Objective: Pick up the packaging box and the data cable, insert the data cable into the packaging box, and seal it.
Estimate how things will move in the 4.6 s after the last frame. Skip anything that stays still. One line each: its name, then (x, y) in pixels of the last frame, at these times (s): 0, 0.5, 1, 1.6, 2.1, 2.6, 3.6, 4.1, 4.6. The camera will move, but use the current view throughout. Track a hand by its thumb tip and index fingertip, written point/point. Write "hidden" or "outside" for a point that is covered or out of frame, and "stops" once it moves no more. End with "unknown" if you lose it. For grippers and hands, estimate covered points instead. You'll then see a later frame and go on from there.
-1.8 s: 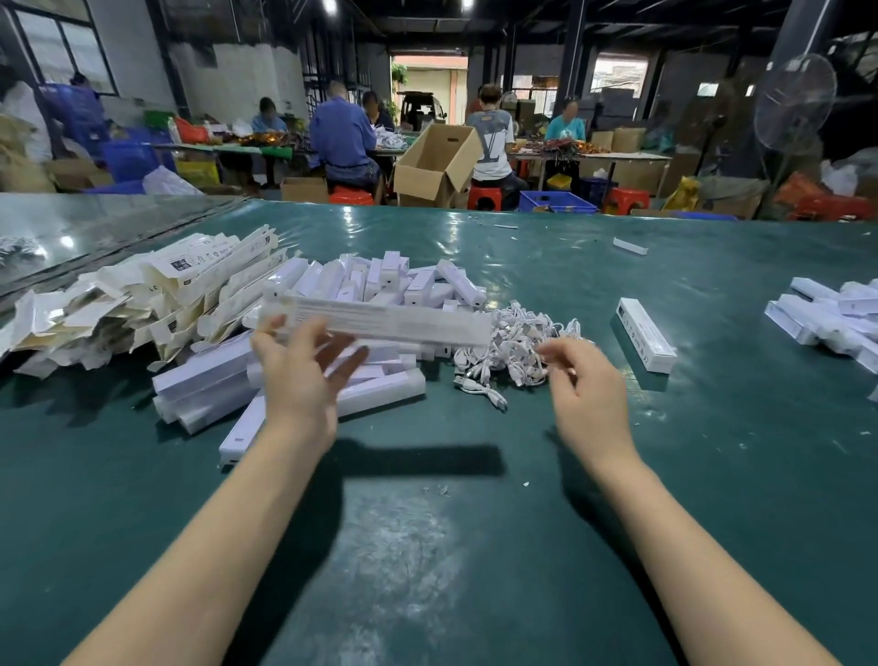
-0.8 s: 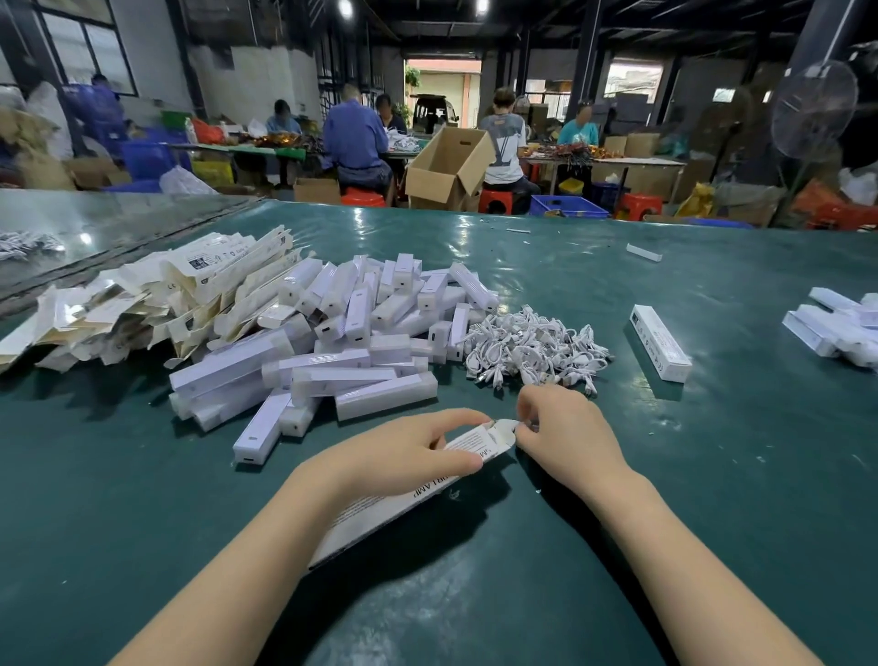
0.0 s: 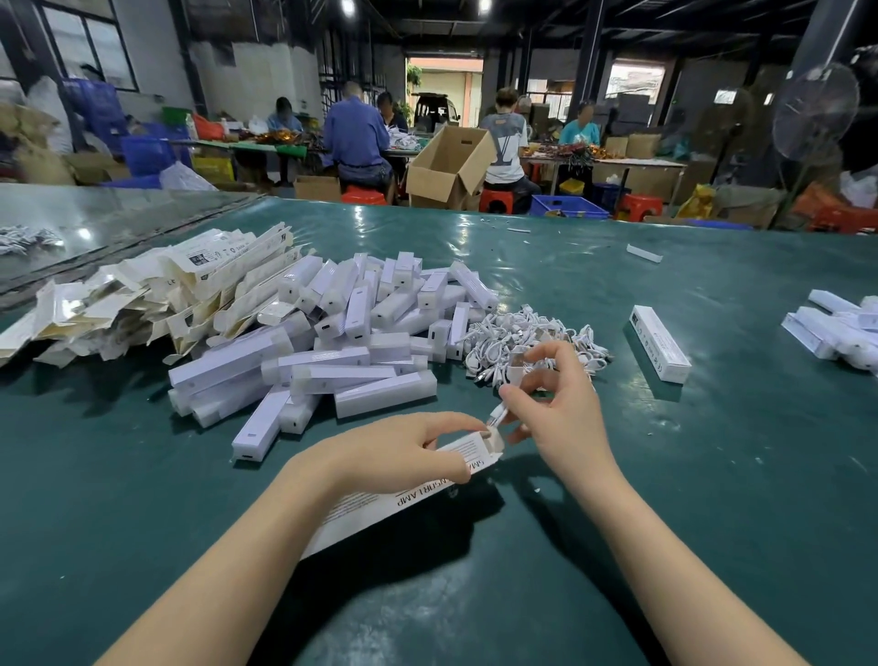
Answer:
white lamp packaging box: (398, 494) (388, 484) (385, 479) (385, 483) (379, 480) (380, 467) (403, 464) (422, 471) (420, 476)
coiled white data cable: (508, 394) (488, 392) (481, 415) (483, 430) (481, 423) hidden hidden hidden hidden
left hand: (472, 470)/(506, 424) (460, 452)/(499, 404) (454, 455)/(470, 410) (459, 459)/(471, 417) (459, 454)/(474, 408) (453, 427)/(450, 385) (469, 398)/(476, 368) (483, 393)/(481, 361) (491, 398)/(491, 373)
right hand: (504, 388)/(519, 362) (485, 399)/(486, 392) (478, 415)/(481, 408) (492, 448)/(464, 422) (469, 436)/(460, 415) (475, 404)/(500, 384) (479, 401)/(493, 375) (494, 388)/(500, 370) (483, 388)/(485, 351)

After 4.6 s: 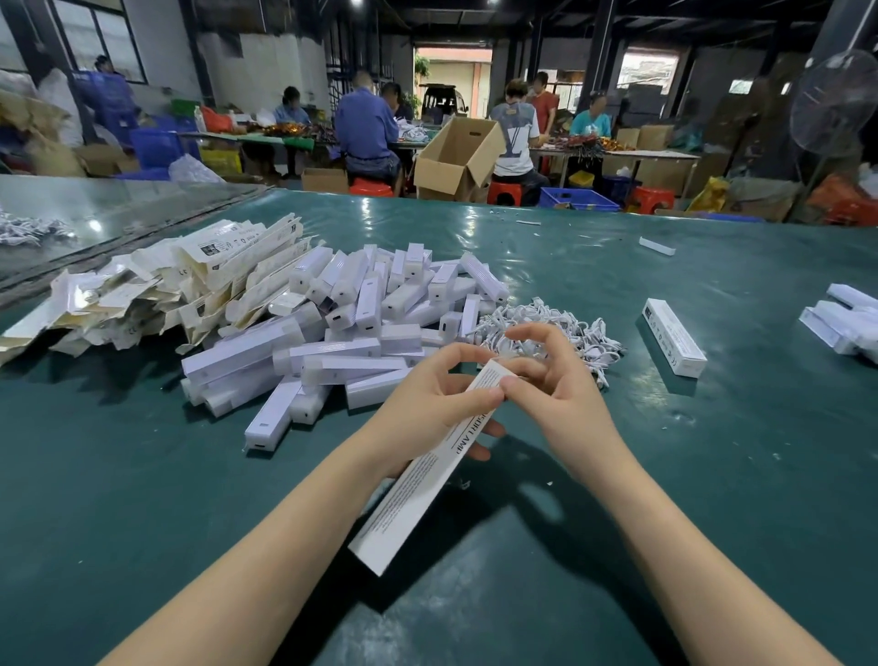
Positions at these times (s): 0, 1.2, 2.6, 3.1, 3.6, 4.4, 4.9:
white lamp packaging box: (432, 467) (434, 470) (444, 369) (588, 276) (647, 314) (655, 309) (655, 309)
left hand: (504, 389)/(505, 364) (503, 398)/(496, 364) (383, 331)/(358, 337) (435, 336)/(402, 303) (462, 356)/(460, 341) (259, 318)/(264, 306) (337, 259)/(326, 223)
right hand: (496, 380)/(499, 342) (501, 375)/(505, 370) (488, 389)/(480, 336) (601, 333)/(615, 324) (644, 364)/(656, 341) (527, 384)/(512, 379) (503, 359)/(505, 348)

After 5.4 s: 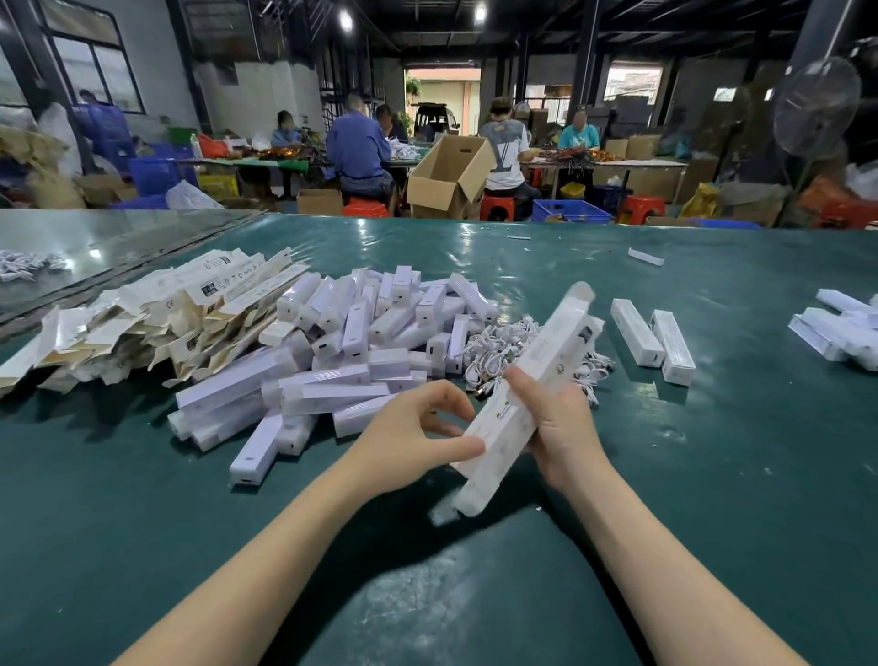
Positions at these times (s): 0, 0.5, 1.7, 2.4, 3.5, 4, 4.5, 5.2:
white lamp packaging box: (528, 398) (536, 384) (563, 378) (555, 382) (573, 387) (581, 343) (515, 392) (501, 407)
white sensor lamp bar: (365, 415) (365, 415) (365, 415) (365, 415) (365, 415) (365, 415) (401, 417) (366, 337)
left hand: (485, 444)/(475, 420) (490, 440)/(470, 422) (443, 371)/(443, 366) (447, 388)/(448, 386) (507, 394)/(489, 342) (537, 461)/(538, 399) (400, 407)/(406, 378) (356, 319)/(340, 322)
right hand: (503, 368)/(511, 374) (541, 350)/(513, 367) (511, 397)/(525, 355) (529, 351)/(529, 364) (565, 345)/(537, 356) (518, 340)/(508, 369) (491, 396)/(515, 378) (486, 416)/(513, 405)

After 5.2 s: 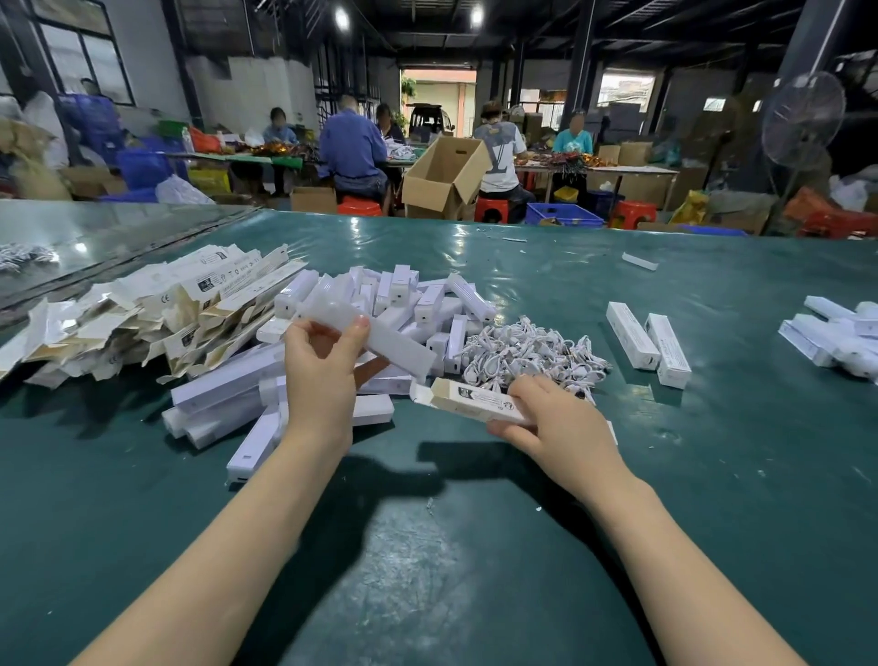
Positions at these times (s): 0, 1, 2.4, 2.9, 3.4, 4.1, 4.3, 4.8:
white lamp packaging box: (501, 406) (500, 394) (410, 405) (421, 431) (343, 484) (374, 517) (379, 520) (372, 512)
white sensor lamp bar: (368, 334) (388, 341) hidden hidden hidden hidden hidden hidden
coiled white data cable: hidden hidden (583, 384) (590, 365) (543, 421) (536, 425) (495, 399) (473, 429)
left hand: (357, 316)/(341, 319) (370, 322)/(339, 300) (390, 327)/(377, 286) (411, 343)/(395, 319) (423, 397)/(424, 374) (458, 446)/(453, 415) (463, 449)/(460, 416) (462, 453)/(466, 414)
right hand: (486, 416)/(512, 405) (480, 393)/(483, 357) (563, 414)/(575, 399) (591, 373)/(586, 349) (547, 409)/(531, 407) (532, 431)/(531, 416) (481, 409)/(494, 373) (460, 446)/(449, 431)

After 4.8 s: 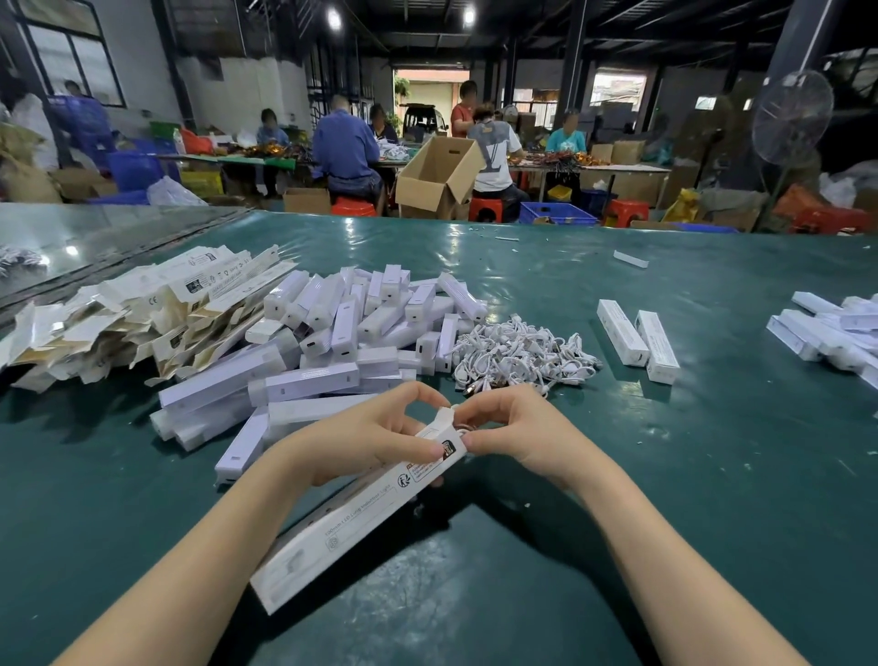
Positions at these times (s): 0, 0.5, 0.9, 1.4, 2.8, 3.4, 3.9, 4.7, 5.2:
white lamp packaging box: (361, 511) (351, 514) (358, 477) (369, 469) (388, 476) (398, 482) (376, 464) (398, 388) (590, 308)
left hand: (451, 450)/(455, 412) (444, 450)/(457, 415) (435, 409)/(432, 389) (433, 382)/(454, 380) (455, 391)/(457, 363) (471, 402)/(477, 372) (446, 367)/(448, 354) (338, 330)/(320, 334) (418, 377)/(410, 376)
right hand: (449, 444)/(438, 430) (449, 444)/(451, 412) (447, 424)/(452, 378) (447, 397)/(446, 387) (460, 379)/(462, 375) (465, 383)/(471, 383) (446, 385)/(434, 371) (401, 447)/(413, 400) (593, 352)/(613, 341)

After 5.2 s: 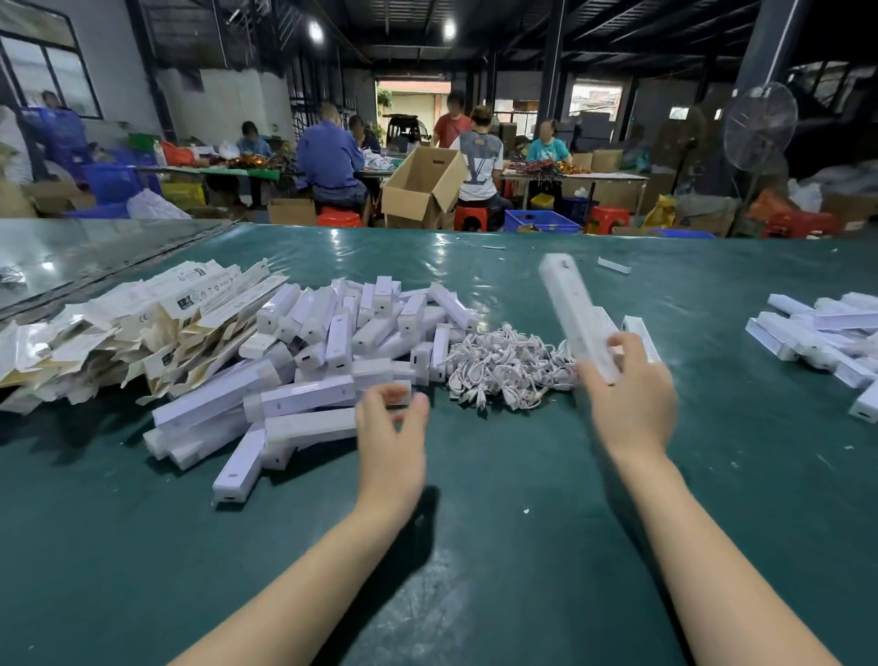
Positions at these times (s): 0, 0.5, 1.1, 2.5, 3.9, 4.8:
white lamp packaging box: (579, 316) (586, 343) (610, 338) (615, 345) stops
white lamp packaging box: hidden hidden hidden (391, 276) (518, 416) (496, 420)
left hand: (414, 388)/(406, 387) (446, 409)/(441, 405) (451, 423)/(449, 418) (351, 332)/(368, 336) (465, 461)/(466, 447) (452, 473)/(453, 480)
right hand: (583, 359)/(601, 347) (594, 359)/(604, 364) (602, 357)/(619, 353) (465, 374)/(467, 370) (515, 368)/(507, 378) (475, 400)/(471, 403)

